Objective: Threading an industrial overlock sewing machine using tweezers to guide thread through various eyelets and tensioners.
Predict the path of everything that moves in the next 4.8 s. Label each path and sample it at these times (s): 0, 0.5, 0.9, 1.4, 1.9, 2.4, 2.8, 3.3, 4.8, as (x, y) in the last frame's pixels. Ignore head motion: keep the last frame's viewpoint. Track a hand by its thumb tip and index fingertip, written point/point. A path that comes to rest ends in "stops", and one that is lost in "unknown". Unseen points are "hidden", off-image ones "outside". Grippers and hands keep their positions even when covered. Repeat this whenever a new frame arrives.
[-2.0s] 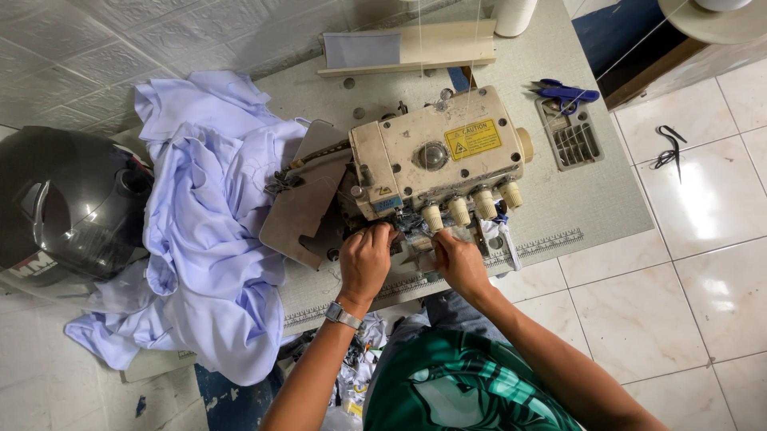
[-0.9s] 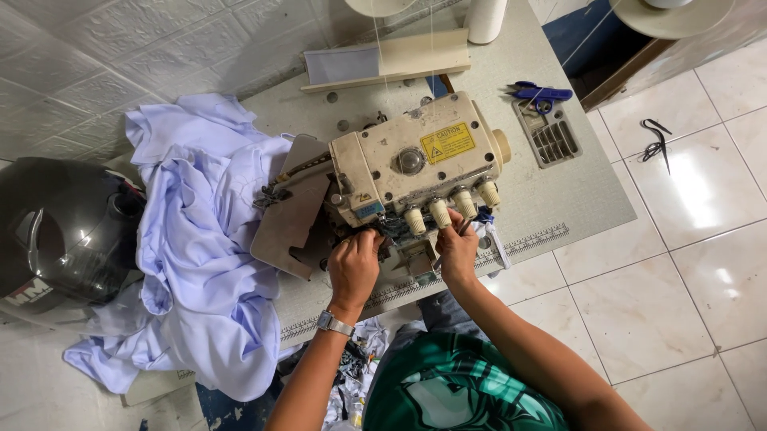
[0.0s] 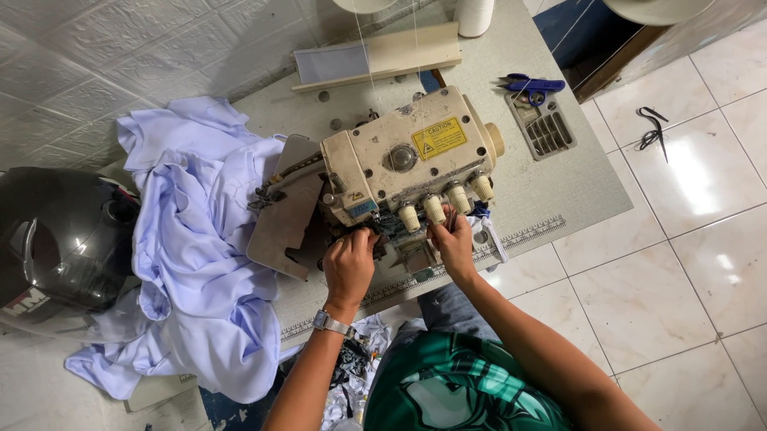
metal tweezers: (452, 221) (455, 231) (445, 252) (461, 260) (429, 259) (456, 226) (445, 233) (431, 232) (420, 237)
white sewing thread: hidden hidden hidden hidden (373, 266) (368, 268) (369, 270) (366, 270) (360, 279)
left hand: (379, 234)/(367, 235) (380, 236)/(368, 238) (378, 235)/(368, 238) (380, 240)/(372, 250) (337, 276)/(349, 287) (337, 282)/(348, 291) (335, 280)/(347, 292) (335, 281)/(348, 293) (329, 292)/(342, 304)
right hand: (429, 219)/(431, 213) (430, 230)/(434, 232) (425, 257)/(428, 234) (450, 258)/(449, 232) (436, 274)/(430, 263) (453, 241)/(450, 248) (442, 241)/(443, 248) (432, 236)/(423, 240) (423, 236)/(414, 243)

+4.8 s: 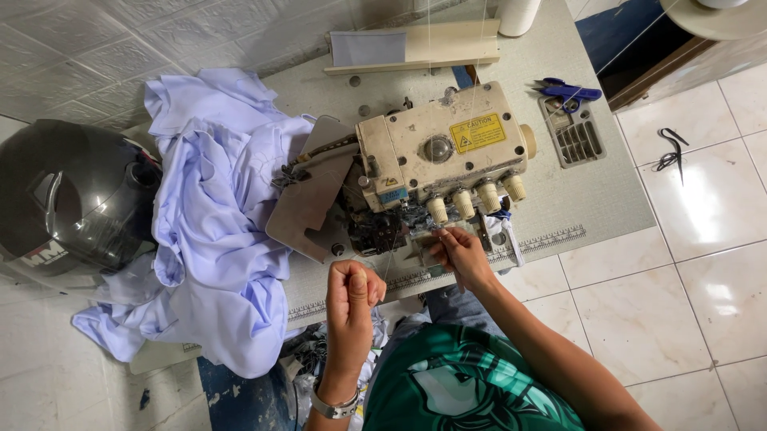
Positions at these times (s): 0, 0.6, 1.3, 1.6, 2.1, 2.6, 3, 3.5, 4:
metal tweezers: (440, 231) (433, 238) (440, 239) (439, 237) (444, 239) (435, 231) (439, 235) (453, 233) (567, 173)
white sewing thread: (389, 263) (387, 269) (389, 270) (386, 272) (384, 273) (386, 273) (400, 264) (427, 243) (420, 233)
left hand: (357, 273)/(369, 287) (353, 281)/(363, 295) (353, 282)/(363, 296) (351, 283)/(363, 297) (347, 284)/(359, 298) (348, 288)/(360, 302) (398, 287)/(404, 300) (424, 256)/(427, 248) (424, 240)/(436, 240)
right hand: (442, 231)/(432, 237) (436, 236)/(427, 244) (444, 244)/(438, 244) (446, 240)/(440, 236) (443, 240)/(440, 243) (437, 235)/(432, 229) (431, 242)/(420, 250) (440, 241)/(440, 245) (550, 182)/(543, 179)

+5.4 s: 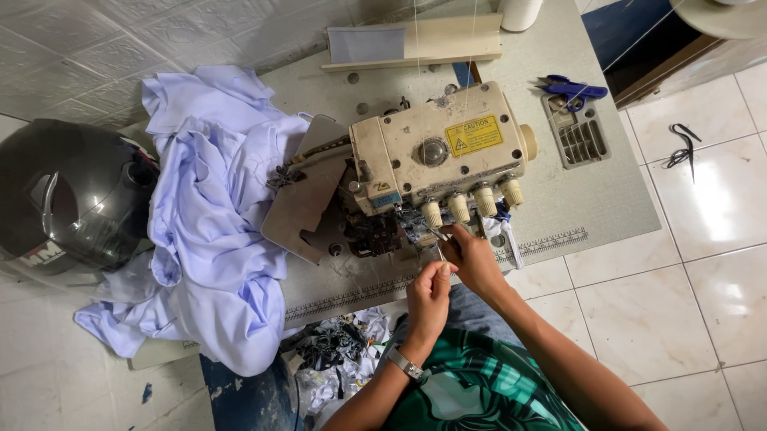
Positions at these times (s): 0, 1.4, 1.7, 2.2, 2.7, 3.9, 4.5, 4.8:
metal tweezers: (440, 235) (437, 238) (435, 242) (434, 240) (458, 247) (540, 129) hidden hidden
white sewing thread: (441, 255) (425, 271) hidden hidden hidden hidden hidden hidden
left hand: (446, 267)/(457, 272) (439, 287)/(447, 291) (420, 308)/(428, 310) (380, 329)/(378, 324) (369, 307)/(376, 297) (318, 326)/(326, 327) (372, 318)/(384, 317) (378, 321)/(390, 317)
right hand: (444, 244)/(441, 233) (429, 250)/(429, 249) (425, 249)/(432, 249) (425, 244)/(434, 248) (448, 257)/(452, 257) (530, 136)/(537, 131) outside/(393, 5) (407, 12)/(422, 15)

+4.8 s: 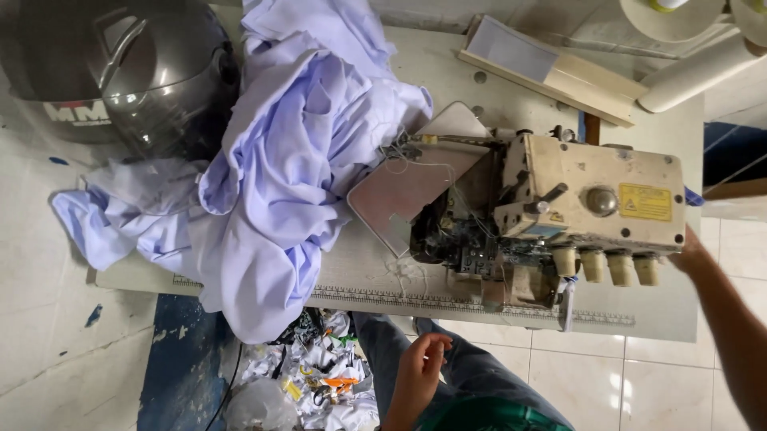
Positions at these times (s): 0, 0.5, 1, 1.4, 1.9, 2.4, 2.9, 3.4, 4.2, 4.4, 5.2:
metal tweezers: hidden hidden hidden (613, 342) (490, 284) (483, 249) (479, 263) (487, 269) (496, 285) (499, 279) (493, 261)
white sewing thread: hidden hidden hidden hidden (454, 283) (431, 269) (434, 266) (475, 233) (467, 230) (468, 242) (466, 244)
left hand: (442, 342)/(451, 341) (440, 327)/(450, 325) (438, 318)/(447, 318) (427, 293)/(437, 288) (434, 291)/(443, 286) (401, 280)/(415, 281) (408, 275)/(419, 270) (451, 243)/(466, 237) (452, 230)/(449, 240) (451, 237)/(444, 251) (454, 252)/(455, 254)
right hand: (618, 50)/(619, 58) (658, 79)/(659, 87) unknown

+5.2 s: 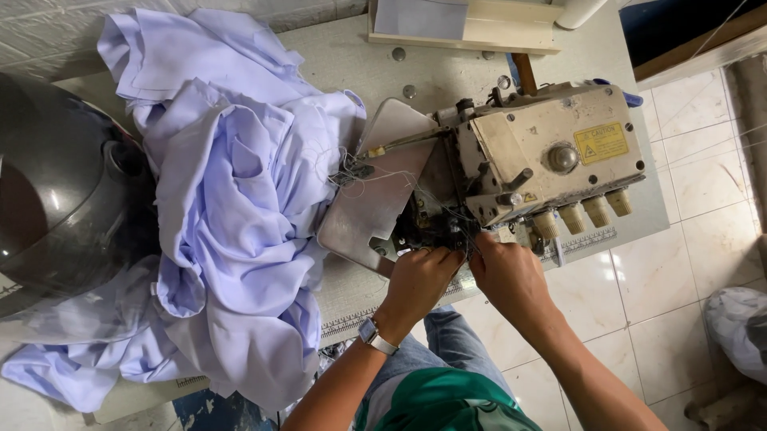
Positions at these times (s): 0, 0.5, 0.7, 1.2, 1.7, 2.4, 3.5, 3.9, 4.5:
metal tweezers: (496, 253) (488, 242) (471, 257) (473, 280) (607, 249) (588, 237) stops
blue thread snips: (626, 96) (626, 96) (626, 96) (626, 96) (626, 96) (645, 86) (513, 286) (494, 282) (484, 284)
white sewing thread: (464, 247) (468, 248) (464, 251) (469, 244) (457, 243) (477, 240) (456, 256) stops
left hand: (455, 259)/(457, 260) (453, 257)/(458, 258) (456, 262)/(460, 262) (464, 247)/(452, 270) (443, 252)/(437, 267) (469, 251)/(466, 252) (441, 259)/(446, 268) (442, 263)/(444, 272) (437, 265)/(440, 275)
right hand: (473, 254)/(484, 258) (486, 266)/(479, 265) (487, 276)/(476, 274) (488, 297)/(484, 303) (603, 268)/(600, 262) (616, 103)/(630, 79) (479, 283)/(487, 264) (471, 279)/(478, 262) (463, 285)/(471, 270)

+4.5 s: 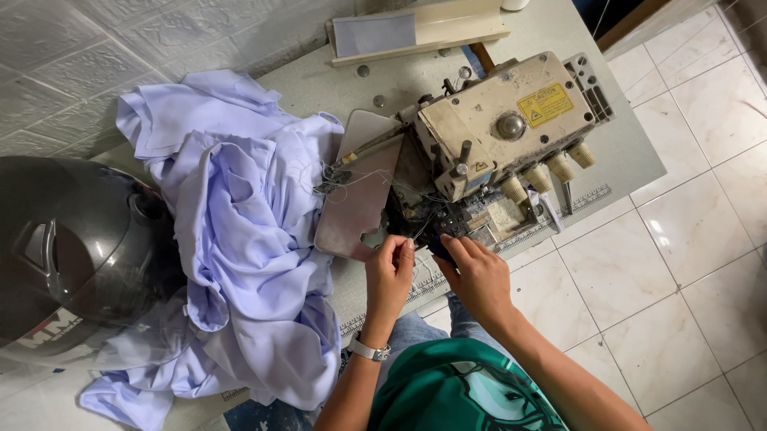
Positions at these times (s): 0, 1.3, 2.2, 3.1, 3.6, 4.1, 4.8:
blue thread snips: (439, 245) (464, 251) (494, 257) (478, 246) (501, 277) (731, 399) (620, 159)
white sewing thread: (419, 232) (449, 223) (460, 223) (437, 202) (430, 197) (435, 198) (398, 227)
left hand: (408, 241)/(413, 251) (428, 234)/(442, 232) (454, 231)/(449, 235) (434, 208)/(433, 211) (429, 203)/(430, 207) (433, 204)/(435, 209) (375, 231)/(378, 233)
right hand: (438, 256)/(441, 242) (442, 257)/(443, 257) (472, 268)/(485, 249) (458, 255)/(466, 237) (482, 282)/(483, 277) (740, 387)/(733, 378) (605, 163)/(623, 150)

